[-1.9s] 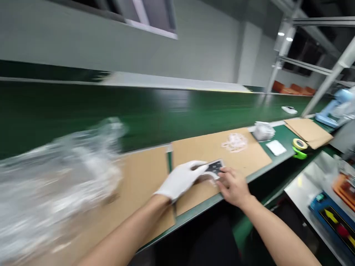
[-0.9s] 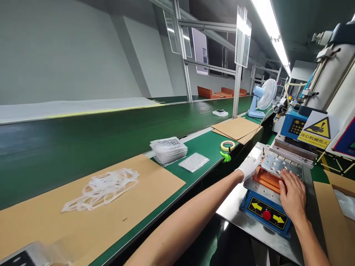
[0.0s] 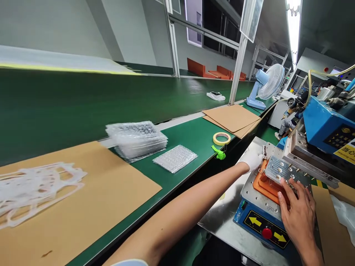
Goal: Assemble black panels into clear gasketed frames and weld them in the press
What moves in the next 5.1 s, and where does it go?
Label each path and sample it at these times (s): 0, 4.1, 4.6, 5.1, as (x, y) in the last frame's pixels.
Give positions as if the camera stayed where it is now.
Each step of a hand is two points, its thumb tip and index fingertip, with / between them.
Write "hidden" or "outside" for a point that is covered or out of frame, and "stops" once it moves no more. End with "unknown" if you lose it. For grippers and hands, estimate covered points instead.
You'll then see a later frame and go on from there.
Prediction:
metal fixture plate: (286, 174) (228, 202) stops

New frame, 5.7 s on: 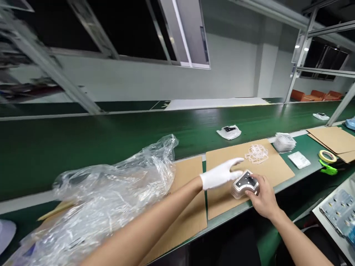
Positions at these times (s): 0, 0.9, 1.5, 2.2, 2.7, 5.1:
clear frame with black panel: (245, 183) outside outside outside outside hidden
metal fixture plate: (339, 210) (339, 210) (338, 211) (335, 203) outside outside
left hand: (243, 175)/(244, 160) outside (347, 227)/(344, 214) (348, 223)/(337, 202) outside outside
right hand: (250, 192)/(250, 178) outside outside outside outside outside

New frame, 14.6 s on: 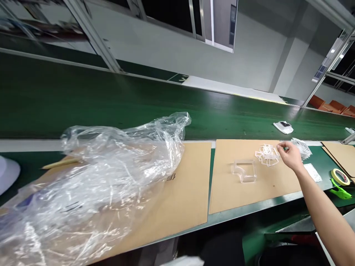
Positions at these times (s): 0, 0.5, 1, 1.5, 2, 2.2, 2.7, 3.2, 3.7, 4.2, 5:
clear plastic frame: (245, 171) (251, 172) (261, 180) (272, 186) (265, 182) (259, 180) (253, 178) (252, 178) stops
thin white gasket: (276, 151) (284, 158) (274, 175) (281, 190) (271, 186) (265, 185) (256, 179) (254, 177) (253, 176) stops
right hand: (279, 146)/(278, 148) (291, 151)/(289, 154) (276, 174)/(272, 177) (282, 187)/(264, 180) (280, 181)/(276, 182) (273, 175)/(271, 178) (262, 171)/(262, 175) (260, 168)/(260, 170) (259, 169)/(258, 168) (258, 174)/(258, 169) (255, 170)/(254, 165)

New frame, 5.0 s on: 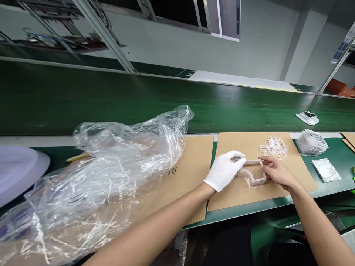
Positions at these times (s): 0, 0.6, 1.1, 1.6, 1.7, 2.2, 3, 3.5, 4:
left hand: (244, 160)/(245, 159) (242, 161)/(243, 160) (241, 160)/(243, 160) (242, 163)/(241, 160) (243, 165)/(241, 162) (243, 169)/(243, 163) (251, 177)/(249, 159) (248, 160)/(248, 160) (254, 162)/(251, 165)
right hand: (259, 166)/(258, 160) (259, 162)/(262, 165) (253, 161)/(256, 166) (245, 162)/(251, 167) (245, 161)/(251, 167) (246, 172)/(251, 162) (253, 182)/(258, 162) (262, 167)/(264, 161) (257, 163)/(260, 164)

